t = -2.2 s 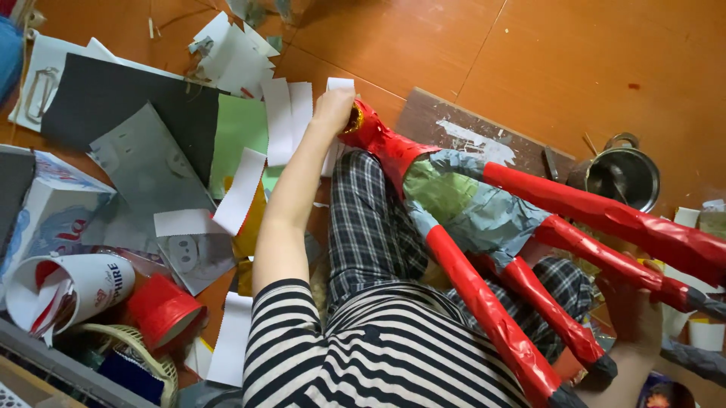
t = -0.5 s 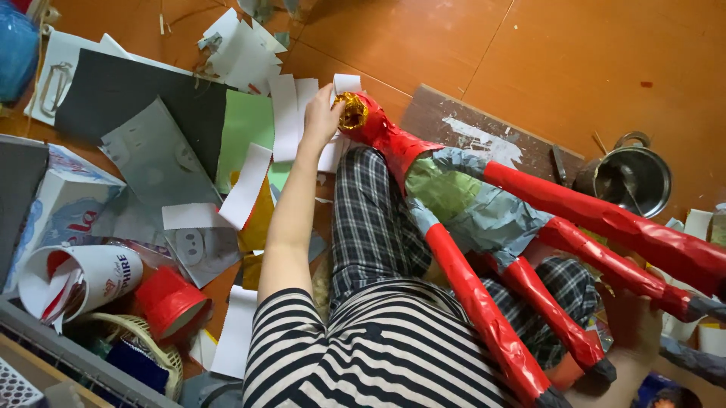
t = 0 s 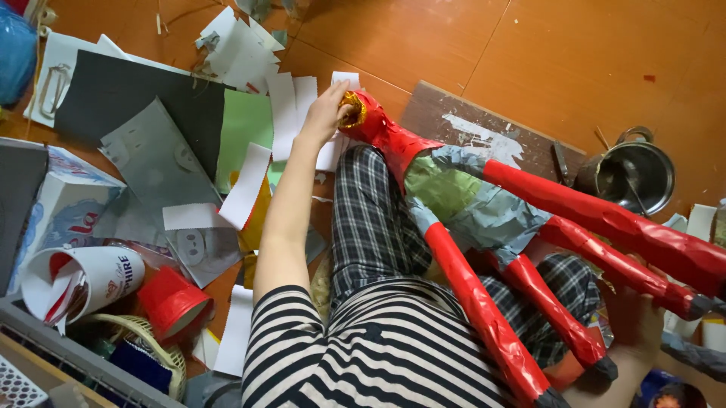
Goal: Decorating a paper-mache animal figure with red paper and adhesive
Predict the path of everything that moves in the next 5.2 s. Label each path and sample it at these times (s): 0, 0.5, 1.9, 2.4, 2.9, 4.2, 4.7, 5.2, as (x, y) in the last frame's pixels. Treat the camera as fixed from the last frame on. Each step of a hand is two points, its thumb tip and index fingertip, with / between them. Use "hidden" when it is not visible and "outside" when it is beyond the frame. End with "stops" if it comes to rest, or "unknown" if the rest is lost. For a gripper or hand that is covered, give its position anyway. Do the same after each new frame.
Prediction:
left hand: (348, 107)/(347, 80) (351, 102)/(355, 88) (343, 112)/(349, 75) (345, 120)/(341, 129) (347, 139)/(347, 132) (351, 96)/(351, 94) (359, 92)/(357, 93) (363, 105)/(365, 82)
right hand: (601, 279)/(629, 252) (597, 280)/(622, 255) (616, 282)/(630, 259) (611, 280)/(624, 258) (651, 286)/(640, 262) (599, 276)/(625, 256) (609, 278)/(628, 258) (599, 274)/(621, 253)

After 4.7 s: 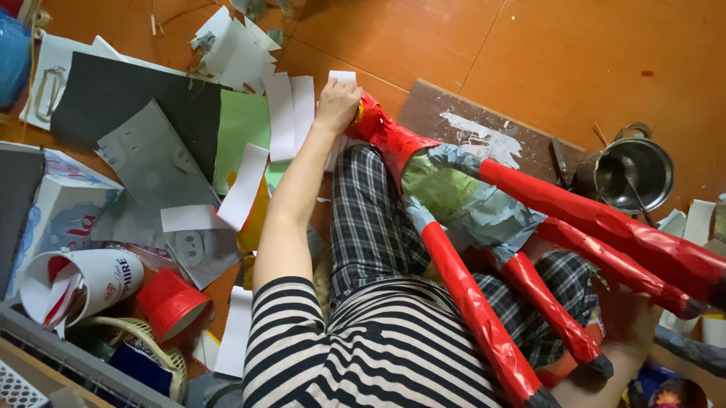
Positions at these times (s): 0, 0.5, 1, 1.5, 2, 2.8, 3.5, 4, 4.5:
red paper-mache horse: (473, 204) (476, 201) (477, 204) (477, 199) (473, 182) (475, 44) (454, 58) stops
red paper piece with white back: hidden hidden hidden hidden hidden (589, 386) (589, 386) (583, 379) (613, 394)
left hand: (357, 92)/(355, 92) (361, 105)/(363, 82) (341, 105)/(344, 87) (360, 136)/(352, 109) (439, 244)/(471, 213) (382, 194)/(385, 188) (405, 241)/(399, 239) (409, 236)/(411, 228) (424, 237)/(428, 233)
right hand: (612, 277)/(631, 257) (602, 274)/(625, 252) (662, 280)/(644, 255) (602, 271)/(620, 248) (649, 278)/(663, 226) (440, 165)/(440, 140) (556, 301)/(547, 306) (537, 364)/(553, 384) (567, 365)/(567, 370)

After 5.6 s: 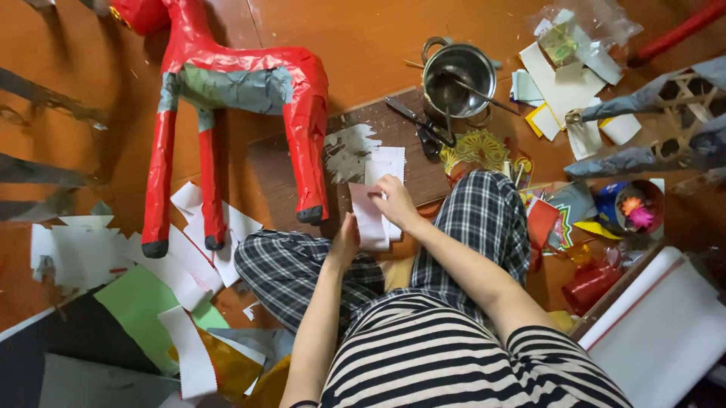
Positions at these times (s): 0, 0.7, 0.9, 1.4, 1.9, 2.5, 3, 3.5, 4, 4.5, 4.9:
red paper piece with white back: (369, 215) (349, 205) (352, 205) (346, 201) (343, 207) (348, 201) (346, 204) (342, 204) (333, 198) (335, 177) (337, 180)
thin glue stick: (448, 119) (448, 119) (465, 103) (435, 146) (349, 199) (390, 237) (348, 195) (351, 194) (377, 192) (392, 216) (437, 117)
left hand: (352, 209)/(360, 204) (362, 218)/(357, 213) (358, 215)/(353, 212) (357, 209)/(347, 211) (357, 215)/(354, 215) (356, 211)/(356, 217) (357, 213)/(358, 219) (355, 214)/(353, 217) (349, 201)/(349, 204) (335, 180)/(339, 181) (339, 171)/(342, 164)
right hand: (370, 196)/(374, 194) (478, 136)/(479, 135) (479, 125)/(480, 126) (471, 183)/(464, 166) (389, 218)/(385, 212) (429, 260)/(421, 251) (386, 221)/(370, 207) (386, 224)/(375, 208) (408, 228)/(401, 212) (423, 246)/(415, 233) (454, 144)/(452, 134)

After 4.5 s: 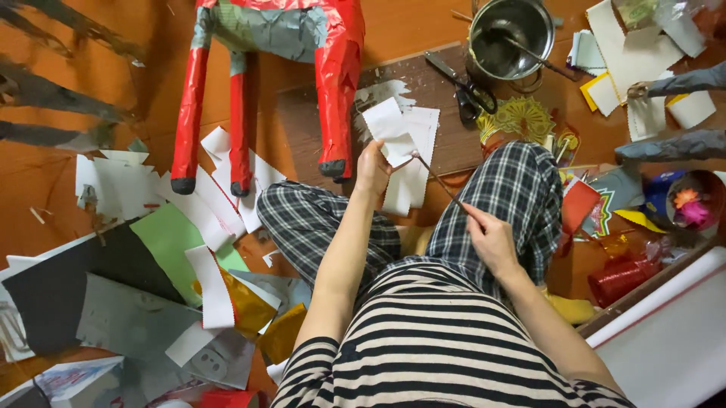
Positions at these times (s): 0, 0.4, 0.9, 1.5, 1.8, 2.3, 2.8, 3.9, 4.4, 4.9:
red paper-mache horse: (281, 23) (281, 23) (281, 23) outside outside (260, 13) (236, 23) outside outside outside
red paper piece with white back: (389, 131) (388, 125) (419, 113) (437, 174) (408, 197) (391, 134) (359, 22) (369, 23) (364, 13) outside
thin glue stick: (440, 182) (506, 73) (538, 44) stops
left hand: (380, 138)/(384, 139) (386, 128)/(391, 122) (391, 108)/(382, 99) (336, 44)/outside (332, 78)/(276, 35) (356, 139)/(312, 97) (352, 37)/outside (362, 37)/outside (363, 31)/outside (361, 28)/outside
right hand: (468, 219)/(461, 204) (521, 109)/(521, 97) (431, 134)/(433, 131) (445, 169)/(440, 166) (422, 196)/(416, 193) (388, 85)/(388, 82) outside (376, 75)/(376, 72) (378, 80)/(381, 75) (362, 33)/(357, 21)

